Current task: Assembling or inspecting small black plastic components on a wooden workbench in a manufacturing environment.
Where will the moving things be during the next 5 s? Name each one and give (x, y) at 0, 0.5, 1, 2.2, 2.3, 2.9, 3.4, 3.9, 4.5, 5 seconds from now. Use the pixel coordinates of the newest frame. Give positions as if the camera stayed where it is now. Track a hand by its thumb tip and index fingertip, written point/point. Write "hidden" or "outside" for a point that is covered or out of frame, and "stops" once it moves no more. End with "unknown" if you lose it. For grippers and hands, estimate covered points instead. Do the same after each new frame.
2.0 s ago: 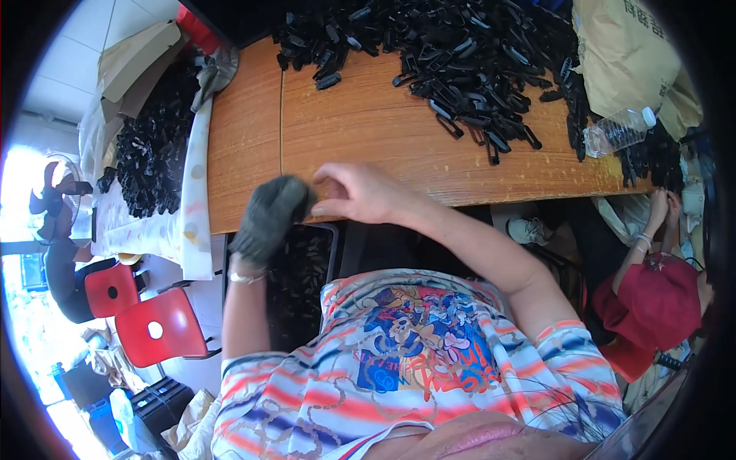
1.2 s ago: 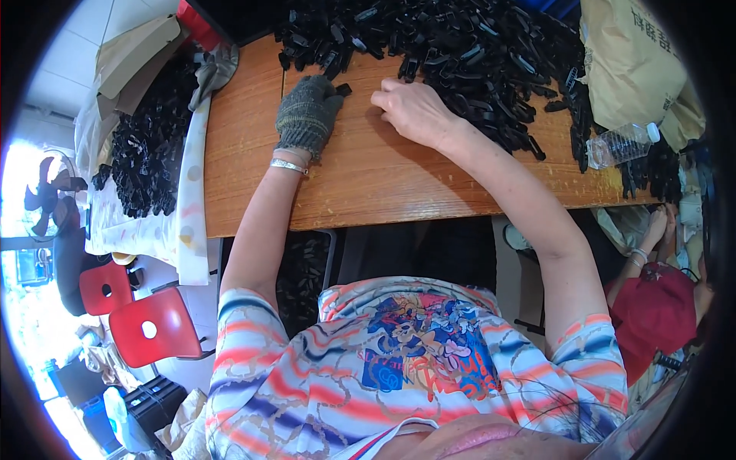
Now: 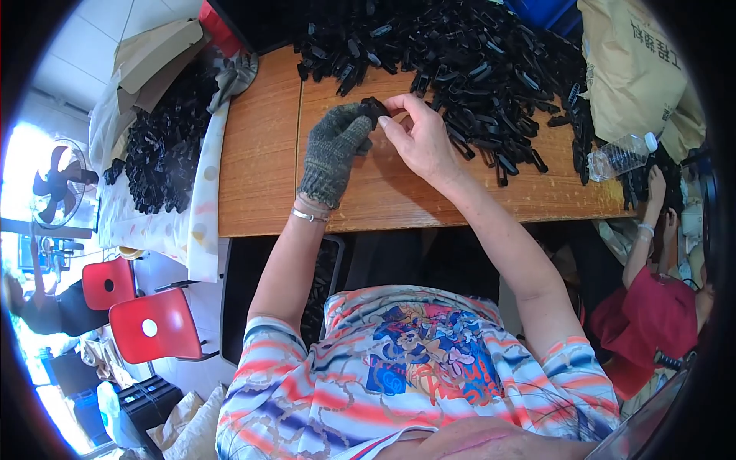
black plastic clip body: (368, 108) (373, 125) hidden hidden hidden hidden hidden hidden hidden hidden
black plastic loop frame: (381, 109) (383, 129) hidden hidden hidden hidden hidden hidden hidden hidden
black plastic clip body: hidden hidden (350, 85) (350, 93) (348, 98) (382, 117) (376, 112) (378, 124) hidden hidden
black plastic loop frame: hidden (425, 113) (425, 113) (403, 134) (400, 136) (396, 112) (394, 114) (390, 128) hidden hidden
left hand: (367, 118)/(370, 111) (371, 134)/(375, 121) (364, 139)/(375, 146) (348, 100)/(338, 95) (349, 106)/(336, 104) (386, 130)/(389, 119) (374, 122)/(376, 111) (377, 134)/(375, 115) (334, 159)/(344, 169) (325, 124)/(320, 97)
right hand: (383, 119)/(385, 108) (381, 139)/(384, 125) (358, 165)/(365, 143) (389, 135)/(389, 126) (399, 142)/(403, 130) (387, 119)/(392, 109) (390, 124)/(390, 111) (385, 138)/(385, 123) (332, 194)/(347, 174) (424, 93)/(420, 80)

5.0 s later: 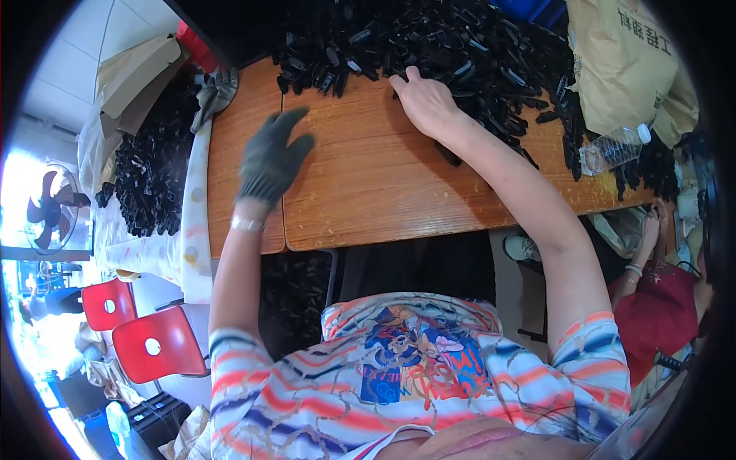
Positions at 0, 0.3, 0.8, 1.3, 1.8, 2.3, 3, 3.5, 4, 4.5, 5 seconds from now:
black plastic clip body: hidden hidden (342, 132) (351, 138) (355, 143) (358, 133) (353, 167) (348, 195) hidden hidden hidden
black plastic loop frame: hidden hidden (374, 131) (377, 139) (382, 158) (372, 137) hidden hidden hidden hidden hidden
black plastic loop frame: hidden hidden hidden hidden hidden hidden (417, 135) (417, 135) (417, 135) (418, 133) (403, 147)
left hand: (309, 137)/(302, 109) (339, 88)/(334, 63) (332, 136)/(332, 116) (341, 145)/(343, 133) (355, 148)/(350, 136) (360, 145)/(358, 129) (336, 163)/(351, 172) (356, 202)/(356, 181) (357, 229)/(355, 221) (290, 207)/(282, 188) (334, 146)/(320, 150)
right hand: (409, 96)/(404, 83) (402, 90)/(395, 80) (394, 114)/(388, 110) (391, 134)/(391, 132) (391, 157)/(393, 147) (370, 149)/(376, 135) (335, 196)/(352, 179) (344, 206)/(335, 168) (346, 239)/(328, 199) (426, 137)/(423, 126) (392, 173)/(382, 158)

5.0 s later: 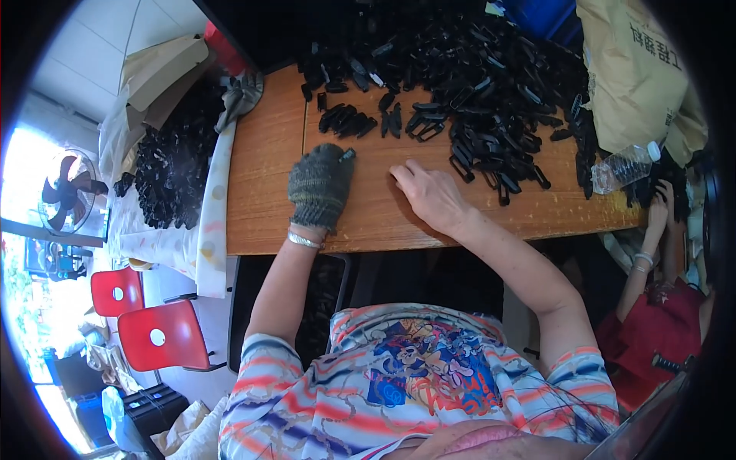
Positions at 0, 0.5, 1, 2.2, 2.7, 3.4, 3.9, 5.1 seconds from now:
black plastic clip body: (346, 156) (357, 170) (374, 174) hidden hidden hidden hidden hidden
black plastic loop frame: (417, 161) (402, 174) (388, 165) hidden hidden hidden hidden hidden
black plastic clip body: hidden hidden hidden hidden hidden hidden (335, 140) (354, 160)
black plastic loop frame: (429, 131) (429, 131) (429, 131) (429, 131) (429, 131) (409, 141) (397, 156) (384, 175)
left hand: (351, 157)/(337, 160) (358, 170)/(348, 169) (376, 174)/(379, 171) (381, 179)/(383, 161) (335, 195)/(349, 212) (350, 128)/(346, 118) (336, 143)/(325, 137) (356, 172)/(354, 157)
right hand: (405, 186)/(396, 171) (410, 177)/(411, 170) (383, 173)/(389, 160) (385, 188)/(388, 174) (336, 233)/(349, 209) (425, 140)/(420, 129) (410, 156)/(402, 148) (382, 185)/(387, 174)

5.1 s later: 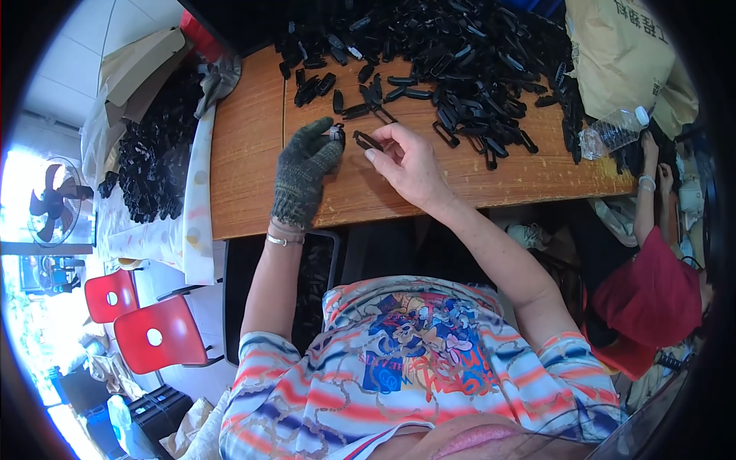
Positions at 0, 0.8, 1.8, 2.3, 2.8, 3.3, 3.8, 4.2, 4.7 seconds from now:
black plastic clip body: (337, 131) (354, 149) hidden hidden hidden hidden hidden hidden hidden
black plastic clip body: (357, 112) (357, 112) (357, 112) (361, 114) (356, 132) (362, 131) hidden hidden hidden
black plastic loop frame: (385, 117) (385, 117) (388, 126) (389, 130) (394, 135) (376, 138) hidden hidden hidden
left hand: (339, 143)/(336, 129) (357, 157)/(355, 137) (273, 192)/(269, 168) (358, 120)/(349, 114) (352, 138)/(357, 134) (359, 142)/(361, 130) (368, 158)/(373, 153) (342, 196)/(343, 202) (315, 122)/(326, 101)
right hand: (367, 155)/(371, 144) (361, 170)/(364, 152) (374, 140)/(378, 119) (399, 137)/(402, 135) (395, 141)/(400, 130) (374, 149)/(376, 131) (366, 175)/(373, 146) (334, 227)/(341, 196) (442, 141)/(452, 132)

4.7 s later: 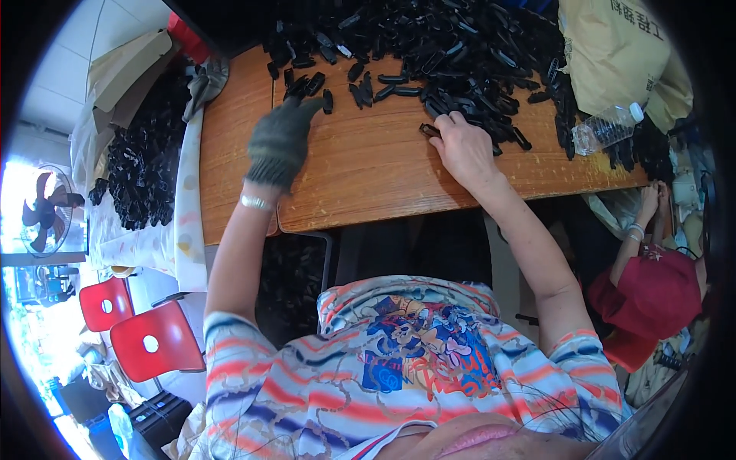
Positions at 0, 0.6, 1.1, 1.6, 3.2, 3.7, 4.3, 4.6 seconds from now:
black plastic clip body: (328, 101) (341, 113) (364, 124) (366, 131) hidden hidden hidden hidden
black plastic loop frame: (430, 131) (399, 145) (389, 126) (382, 136) hidden hidden hidden hidden
black plastic clip body: hidden hidden hidden hidden hidden (338, 101) (342, 113) (346, 118)
left hand: (306, 122)/(317, 101) (336, 118)/(332, 111) (363, 137)/(364, 122) (366, 143)/(368, 126) (319, 80)/(311, 71) (335, 102)/(340, 98) (340, 122)/(346, 111) (345, 125)/(345, 108)
right hand: (435, 139)/(445, 129) (403, 142)/(409, 138) (386, 137)/(390, 125) (377, 146)/(381, 132) (365, 106)/(357, 101) (361, 121)/(364, 107) (356, 126)/(363, 115) (356, 135)/(363, 124)

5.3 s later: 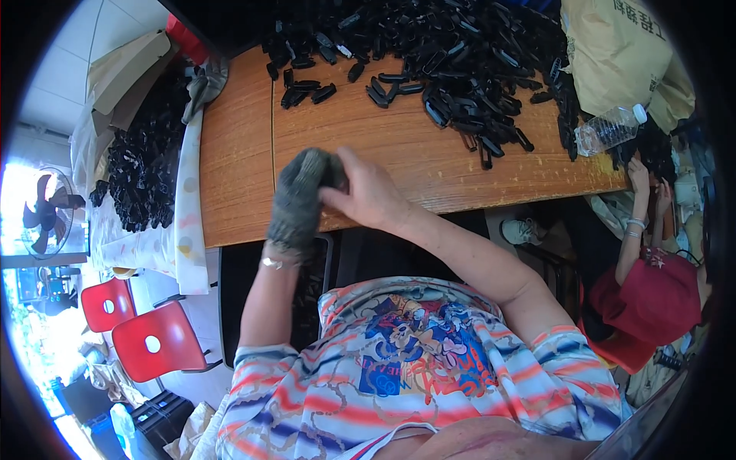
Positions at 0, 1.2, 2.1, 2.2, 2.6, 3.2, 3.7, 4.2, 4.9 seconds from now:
black plastic clip body: hidden (331, 108) (343, 119) (346, 117) (348, 120) hidden hidden hidden hidden
black plastic loop frame: (377, 98) (377, 110) (362, 117) (361, 118) (359, 122) hidden hidden hidden hidden
black plastic clip body: hidden (325, 92) (325, 92) (325, 92) (325, 92) (325, 92) (325, 92) (326, 95) (325, 115)
black plastic loop frame: hidden hidden hidden hidden hidden (403, 100) (403, 100) (381, 121) (368, 114)
left hand: (325, 159)/(338, 165) (333, 112)/(323, 104) (340, 126)/(342, 116) (345, 126)/(347, 113) (348, 128)/(348, 115) (352, 139)/(362, 136) (252, 237)/(250, 221) (321, 96)/(326, 86) (342, 121)/(341, 104)
right hand: (318, 197)/(331, 167) (387, 111)/(391, 108) (362, 126)/(367, 116) (361, 129)/(365, 116) (358, 134)/(363, 120) (355, 159)/(367, 127) (361, 157)/(363, 140) (389, 115)/(385, 114) (379, 119)/(373, 106)

